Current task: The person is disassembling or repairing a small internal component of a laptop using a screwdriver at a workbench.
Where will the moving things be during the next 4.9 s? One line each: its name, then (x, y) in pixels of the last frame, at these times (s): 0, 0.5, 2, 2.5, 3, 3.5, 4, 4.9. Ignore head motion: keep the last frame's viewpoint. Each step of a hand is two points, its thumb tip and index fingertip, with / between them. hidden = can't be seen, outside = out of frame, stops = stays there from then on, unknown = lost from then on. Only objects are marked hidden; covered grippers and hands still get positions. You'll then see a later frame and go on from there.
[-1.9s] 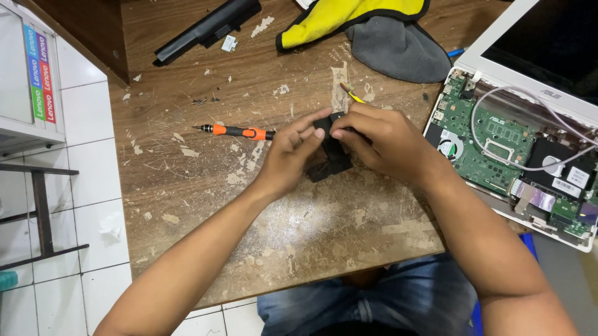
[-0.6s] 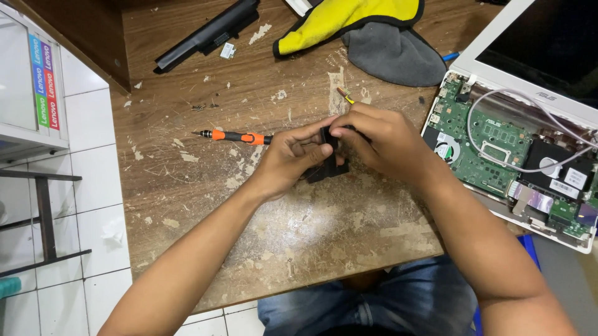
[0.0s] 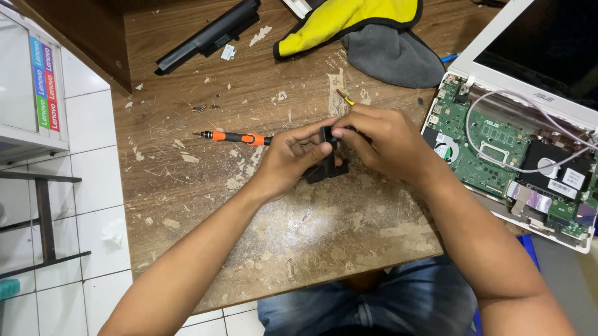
small black plastic casing: (328, 141) (326, 139) (324, 143) (323, 143) (324, 143) (324, 144) (323, 146) (324, 153)
small black hand tool: (354, 132) (358, 128) (364, 127) (364, 125) (364, 125) (366, 126) (360, 129) (362, 135)
left hand: (332, 148)/(333, 117) (329, 143)/(332, 115) (329, 151)/(329, 133) (329, 152)/(327, 137) (328, 152)/(327, 138) (329, 151)/(327, 137) (331, 152)/(328, 138) (335, 162)/(331, 154)
right hand: (333, 130)/(328, 133) (337, 123)/(333, 126) (343, 121)/(342, 127) (343, 120)/(340, 125) (341, 120)/(337, 125) (341, 122)/(338, 125) (337, 126)/(334, 130) (339, 138)/(335, 146)

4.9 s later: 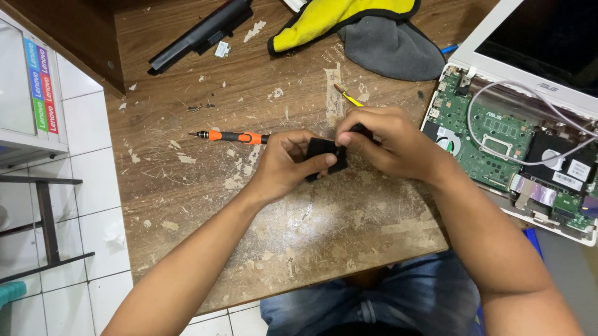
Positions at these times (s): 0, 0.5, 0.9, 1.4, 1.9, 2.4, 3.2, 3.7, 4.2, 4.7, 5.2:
small black plastic casing: (322, 150) (328, 158) (328, 159) (324, 153) (328, 157) (319, 150) (308, 134) (308, 134) (315, 141) (311, 133) (312, 134)
small black hand tool: (361, 132) (360, 132) (359, 136) (363, 132) (362, 127) (372, 120) (357, 129) (357, 131) (356, 123) (351, 126) (350, 131)
left hand: (334, 160)/(330, 152) (342, 175)/(340, 166) (341, 174)/(338, 166) (338, 164)/(331, 157) (343, 171)/(336, 163) (336, 160)/(330, 153) (319, 138)/(315, 135) (318, 136)/(315, 128) (333, 148)/(327, 135) stops
right hand: (337, 134)/(333, 143) (335, 136)/(328, 144) (335, 141)/(332, 150) (342, 135)/(340, 146) (340, 127)/(328, 133) (352, 117)/(346, 130) (331, 128)/(329, 137) (333, 129)/(333, 140) (337, 130)/(334, 132) (335, 129)/(332, 128) (332, 132)/(332, 135)

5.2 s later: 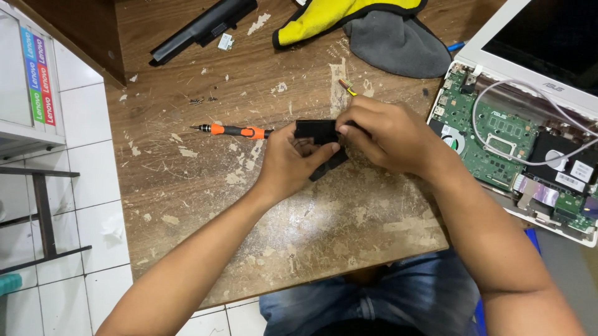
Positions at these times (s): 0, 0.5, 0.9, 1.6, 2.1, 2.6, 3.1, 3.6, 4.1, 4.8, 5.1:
right hand: (338, 128)/(337, 131) (336, 136)/(334, 138) (333, 136)/(328, 139) (342, 127)/(338, 128) (339, 126)/(334, 127) (338, 131)/(332, 131) (340, 124)/(336, 127) (346, 122)/(345, 122) (331, 133)/(325, 134) (335, 125)/(330, 127) (339, 127)/(340, 128)

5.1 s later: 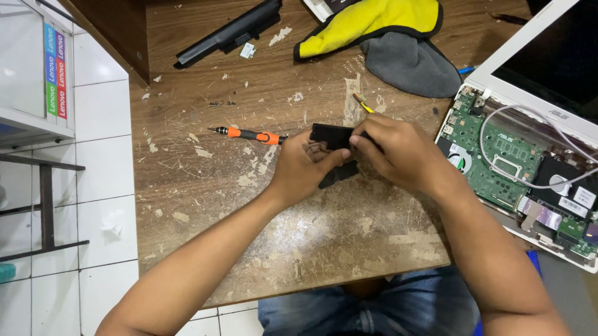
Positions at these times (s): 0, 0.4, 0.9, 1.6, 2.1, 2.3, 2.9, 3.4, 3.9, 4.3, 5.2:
small black plastic casing: (332, 135) (330, 135) (333, 138) (333, 139) (334, 139) (333, 139) (335, 137) (335, 137) (336, 138) (341, 132) (348, 137)
small black hand tool: (371, 140) (365, 141) (371, 138) (371, 139) (373, 137) (374, 135) (388, 126) (376, 137) (369, 143) (384, 134) (371, 138)
right hand: (353, 137)/(353, 138) (346, 139)/(344, 141) (352, 136)/(351, 140) (350, 135)/(343, 139) (352, 135)/(352, 138) (354, 132)/(353, 135) (365, 122)/(365, 126) (353, 133)/(350, 138) (351, 138)/(352, 143) (363, 128)/(361, 136) (351, 134)/(351, 135)

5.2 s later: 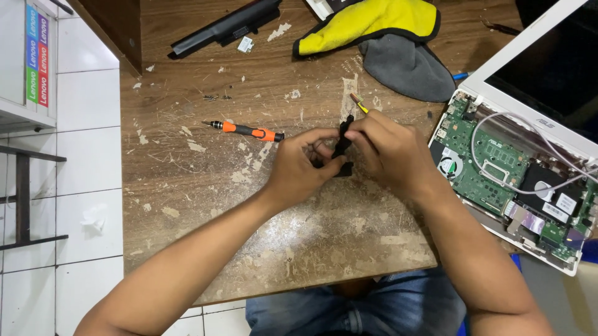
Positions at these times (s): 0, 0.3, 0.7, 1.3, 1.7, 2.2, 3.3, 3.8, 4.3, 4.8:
small black plastic casing: (344, 137) (341, 134) (345, 129) (338, 120) (334, 122) (334, 123) (325, 133) (327, 134) stops
left hand: (343, 161)/(340, 135) (344, 160)/(339, 129) (338, 152)/(334, 118) (338, 145)/(332, 118) (337, 144)/(329, 129) (341, 147)/(330, 134) (349, 153)/(336, 127) (347, 153)/(332, 127) (348, 156)/(339, 127) (345, 152)/(342, 122)

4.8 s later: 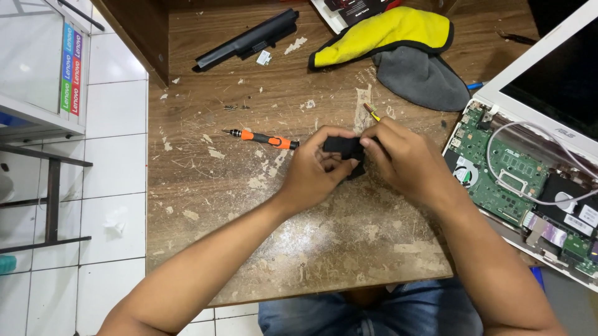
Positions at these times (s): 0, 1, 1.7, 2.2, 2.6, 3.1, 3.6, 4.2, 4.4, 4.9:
right hand: (362, 144)/(360, 141) (367, 140)/(369, 138) (360, 143)/(360, 140) (362, 142)/(360, 140) (359, 147)/(350, 145) (355, 149)/(348, 143) (361, 143)/(357, 144) (356, 147)/(351, 150) (362, 143)/(361, 145) (368, 141)/(369, 141)

